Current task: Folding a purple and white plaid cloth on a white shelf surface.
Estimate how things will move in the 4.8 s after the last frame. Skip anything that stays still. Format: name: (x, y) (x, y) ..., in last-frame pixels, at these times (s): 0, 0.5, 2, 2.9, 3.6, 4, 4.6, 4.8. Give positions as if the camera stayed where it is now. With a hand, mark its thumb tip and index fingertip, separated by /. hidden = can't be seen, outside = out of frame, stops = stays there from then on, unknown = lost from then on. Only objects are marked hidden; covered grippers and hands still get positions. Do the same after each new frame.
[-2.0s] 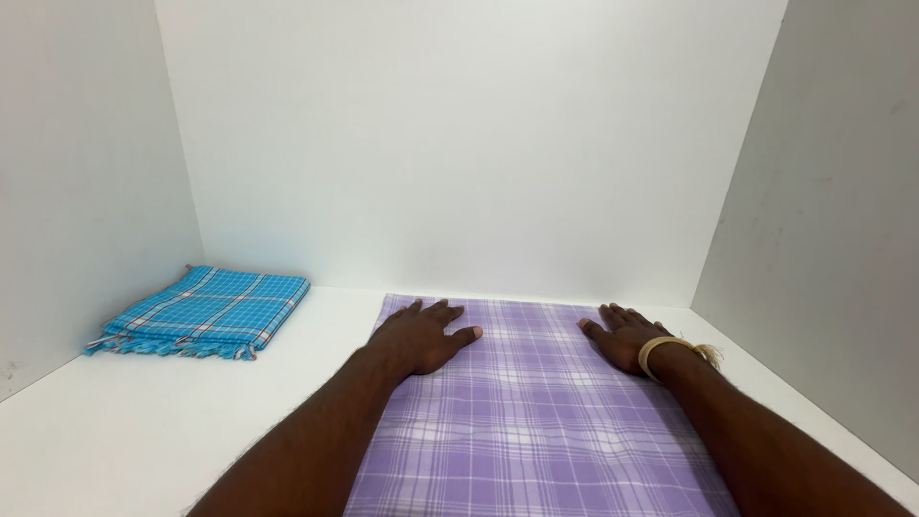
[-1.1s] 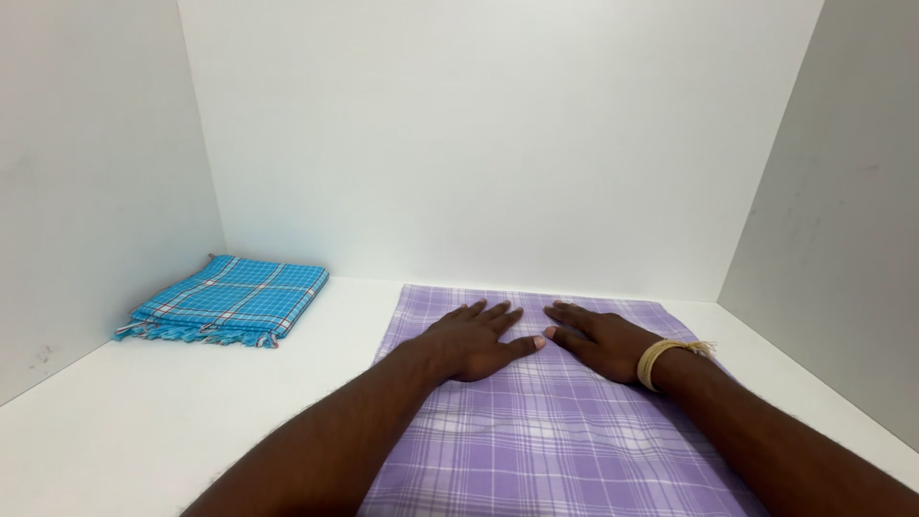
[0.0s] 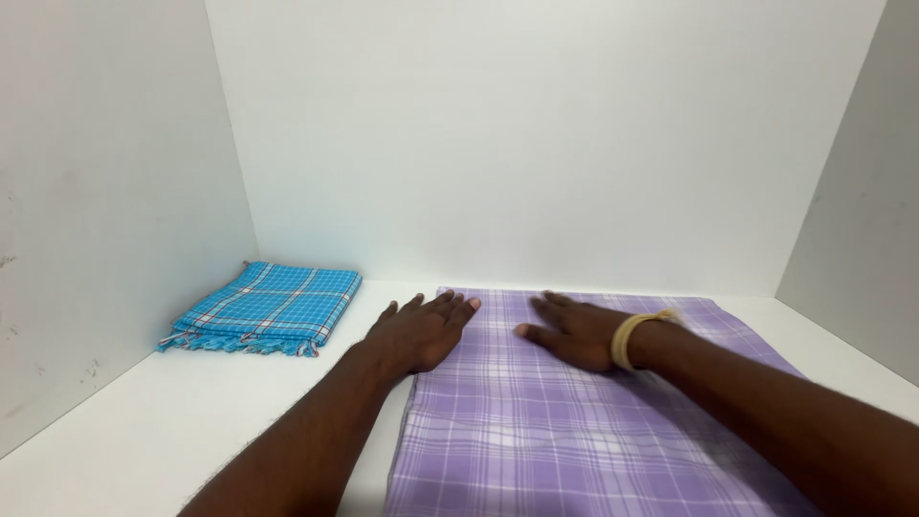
left hand: (477, 308)/(458, 296) (462, 291)/(451, 297) (454, 319)/(438, 294) (447, 314)/(432, 291) (488, 327)/(475, 305) (489, 325)/(474, 299) stops
right hand: (523, 326)/(541, 301) (439, 407)/(433, 344) (422, 451)/(381, 416) (419, 327)/(407, 327) (480, 307)/(476, 294) (502, 313)/(507, 293) (588, 308)/(603, 289) (621, 307)/(639, 290)

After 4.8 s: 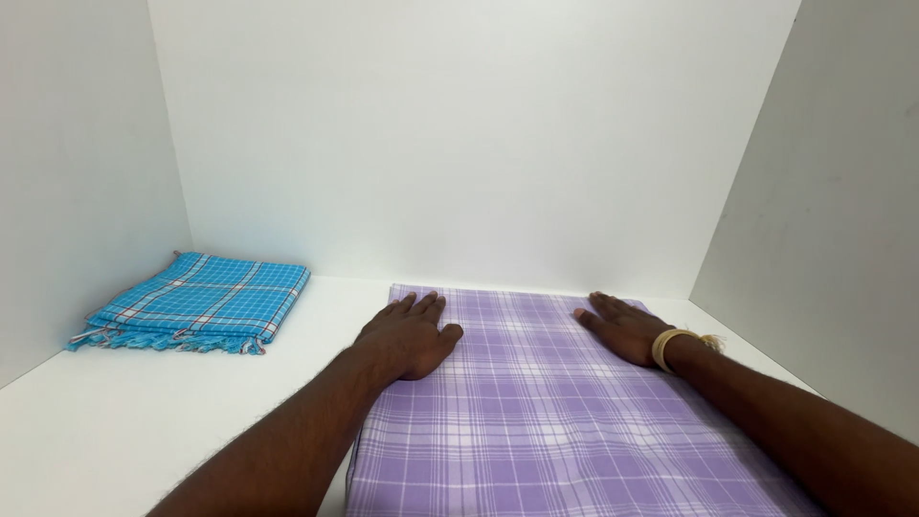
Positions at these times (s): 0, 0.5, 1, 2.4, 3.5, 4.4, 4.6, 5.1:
left hand: (455, 326)/(437, 299) (456, 327)/(435, 299) (448, 324)/(427, 295) (471, 345)/(453, 312) (470, 346)/(454, 313) (474, 351)/(457, 318) (473, 351)/(455, 318) (412, 329)/(362, 342)
right hand: (579, 313)/(595, 296) (507, 339)/(537, 312) (503, 333)/(531, 307) (591, 368)/(607, 341) (662, 496)/(595, 418) outside/(526, 441) outside/(517, 507) (667, 321)/(714, 350)

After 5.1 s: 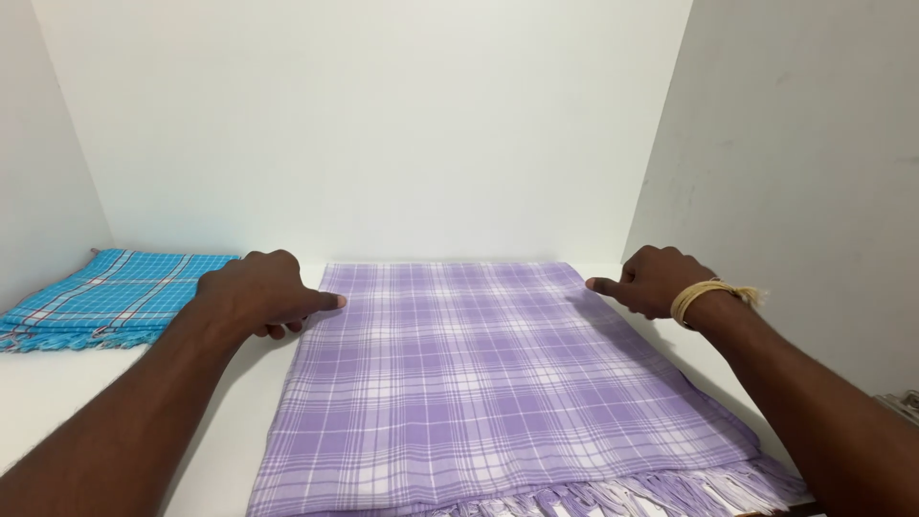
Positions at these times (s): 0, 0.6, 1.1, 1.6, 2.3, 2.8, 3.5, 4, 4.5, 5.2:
purple and white plaid cloth: (474, 366) (474, 366) (456, 370) (460, 375) (474, 355) (473, 333) (443, 265) (455, 246) (466, 323) (445, 340)
left hand: (341, 312)/(290, 329) (340, 315)/(284, 332) (327, 283)/(309, 313) (332, 280)/(300, 302) (319, 239)/(284, 234) (330, 258)/(326, 227) (264, 159)/(252, 124) (319, 219)/(289, 126) (331, 289)/(305, 234) (304, 326)/(303, 280)
right hand: (588, 285)/(631, 308) (579, 314)/(615, 322) (577, 293)/(598, 298) (591, 259)/(591, 273) (619, 242)/(616, 252) (617, 252)/(619, 234) (624, 221)/(646, 169) (620, 221)/(665, 157) (570, 296)/(600, 233) (571, 318)/(560, 294)

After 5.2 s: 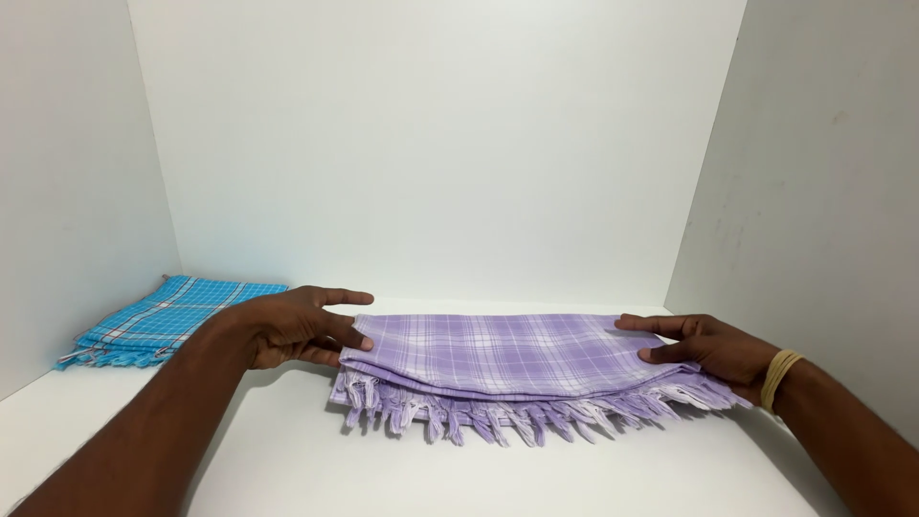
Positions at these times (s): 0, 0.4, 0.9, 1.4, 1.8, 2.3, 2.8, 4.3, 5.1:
left hand: (368, 346)/(364, 301) (374, 311)/(368, 269) (492, 372)/(482, 338) (483, 354)/(446, 323) (482, 353)/(442, 320) (560, 351)/(529, 318) (606, 365)/(558, 332) (465, 371)/(449, 337) (509, 423)/(511, 391)
right hand: (633, 351)/(618, 326) (644, 324)/(640, 307) (505, 360)/(501, 326) (529, 351)/(532, 323) (599, 340)/(606, 316) (599, 344)/(610, 320) (599, 346)/(611, 321) (547, 362)/(545, 325) (531, 388)/(507, 349)

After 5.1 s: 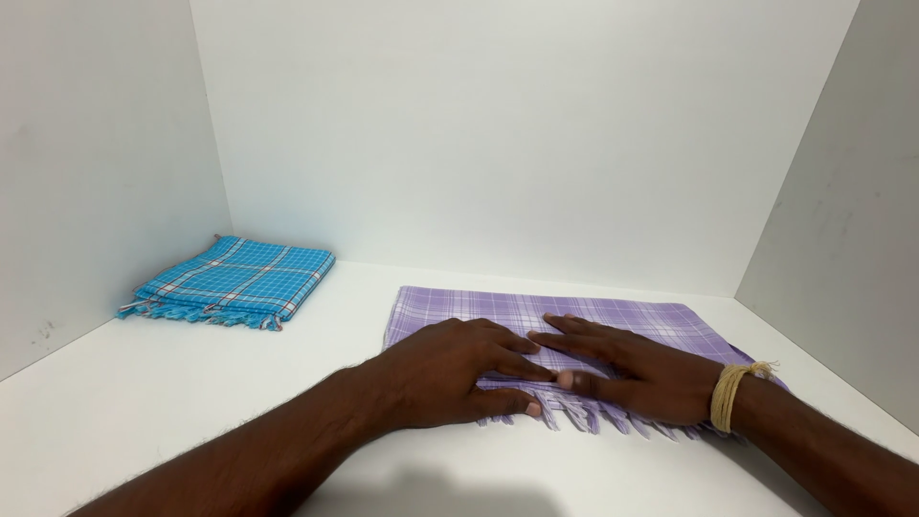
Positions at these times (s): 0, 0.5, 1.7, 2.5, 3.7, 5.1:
purple and white plaid cloth: (567, 348) (592, 372) (575, 381) (579, 370) (533, 296) (540, 335)
left hand: (537, 413)/(541, 379) (476, 358)/(487, 347) (485, 393)/(506, 359) (442, 325)/(450, 312) (407, 260)/(380, 261) (364, 238)/(381, 278)
right hand: (563, 377)/(538, 334) (587, 322)/(562, 334) (544, 370)/(546, 351) (572, 403)/(535, 339) (666, 340)/(667, 338) (692, 274)/(688, 310)

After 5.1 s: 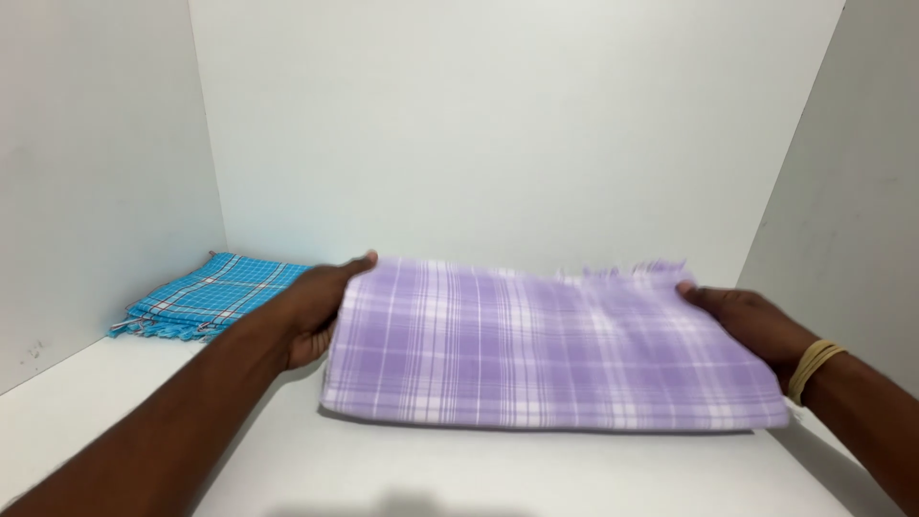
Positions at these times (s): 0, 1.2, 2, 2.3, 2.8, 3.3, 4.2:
left hand: (367, 257)/(383, 295) (519, 377)/(508, 333) (607, 425)/(602, 361) (665, 393)/(605, 351) (614, 374)/(566, 328) (525, 337)/(499, 314) (448, 339)/(416, 303)
right hand: (686, 287)/(683, 323) (564, 353)/(555, 319) (605, 346)/(609, 316) (619, 345)/(603, 318) (623, 345)/(612, 322) (619, 343)/(616, 319) (606, 344)/(608, 327)

